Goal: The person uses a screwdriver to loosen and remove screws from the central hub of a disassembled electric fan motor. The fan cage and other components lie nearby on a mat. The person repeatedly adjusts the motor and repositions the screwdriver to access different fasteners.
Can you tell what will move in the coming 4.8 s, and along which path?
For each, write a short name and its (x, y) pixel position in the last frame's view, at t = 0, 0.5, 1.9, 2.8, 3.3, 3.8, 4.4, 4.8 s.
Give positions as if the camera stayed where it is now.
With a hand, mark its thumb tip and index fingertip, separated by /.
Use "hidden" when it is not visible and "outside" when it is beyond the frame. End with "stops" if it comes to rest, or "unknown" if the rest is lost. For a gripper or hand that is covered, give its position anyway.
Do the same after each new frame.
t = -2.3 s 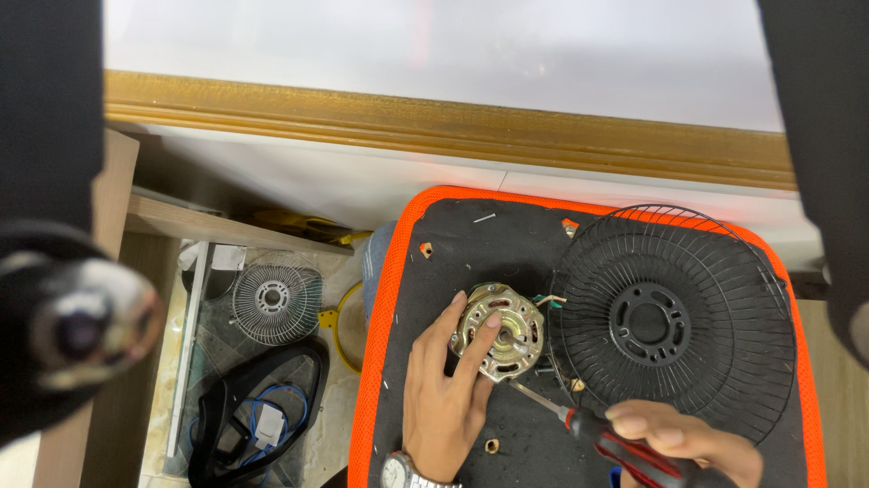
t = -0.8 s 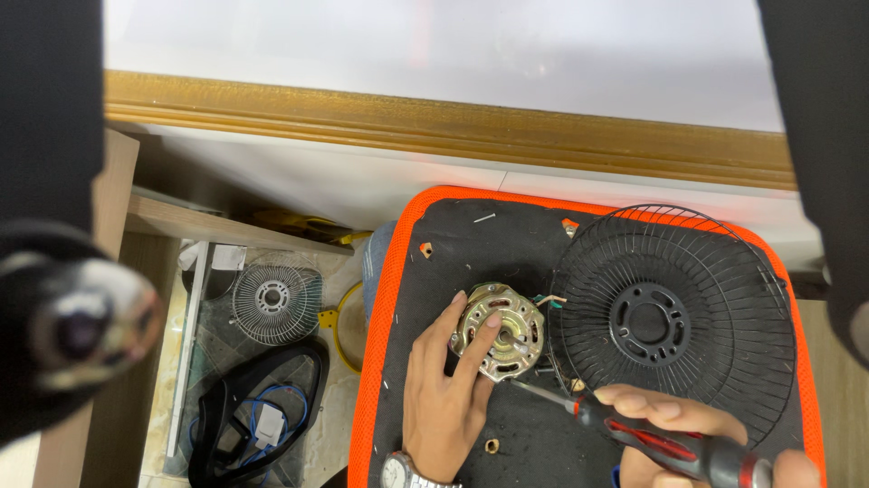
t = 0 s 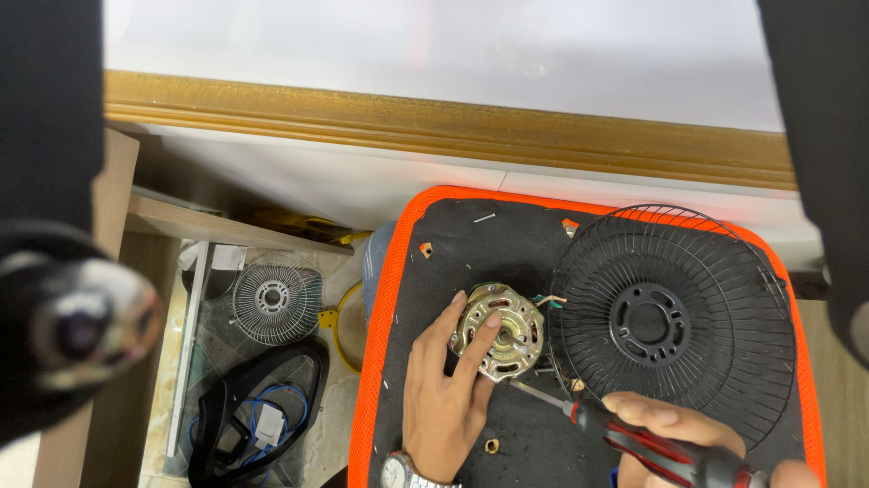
right hand: (757, 468)/(672, 420) (713, 463)/(676, 422) (721, 463)/(702, 418) (739, 480)/(670, 424) (769, 440)/(684, 406) (761, 462)/(676, 415) (769, 455)/(696, 415) (697, 462)/(683, 416)

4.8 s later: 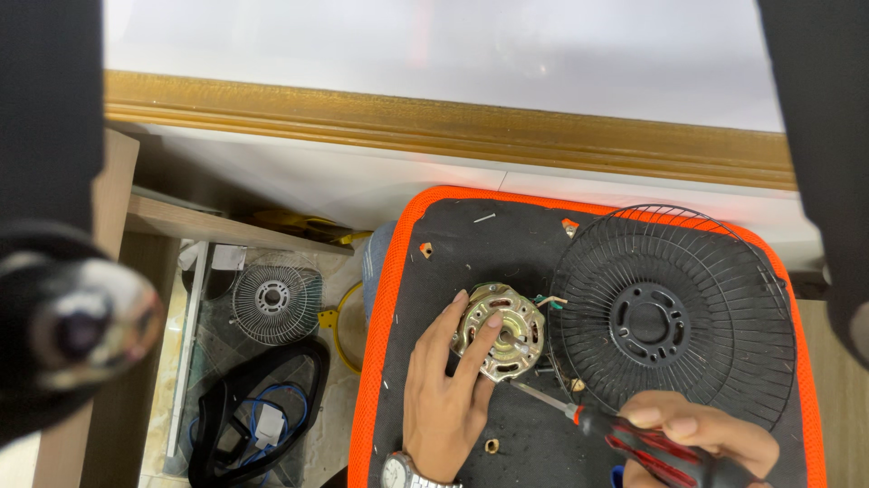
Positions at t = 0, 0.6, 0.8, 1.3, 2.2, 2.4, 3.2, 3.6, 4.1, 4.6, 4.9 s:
red and black screwdriver: (625, 438) (628, 431) (627, 437) (625, 440) (612, 442) (601, 453) (588, 447) (604, 440) (609, 436) (617, 439) (609, 440)
right hand: (697, 462)/(683, 415) (711, 462)/(676, 407) (736, 455)/(689, 415) (669, 469)/(716, 431) (712, 486)/(697, 481) outside/(676, 487) (686, 477)/(671, 480) outside/(694, 474) outside/(700, 473) (695, 485)/(685, 465) outside/(695, 446)

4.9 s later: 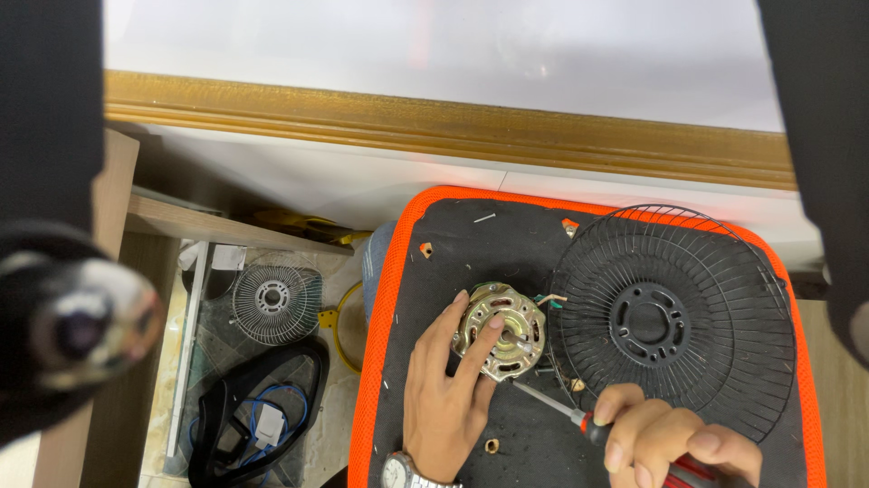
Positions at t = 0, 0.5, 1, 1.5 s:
right hand: outside/(696, 445) outside/(688, 477) outside/(693, 471) outside/(698, 466)

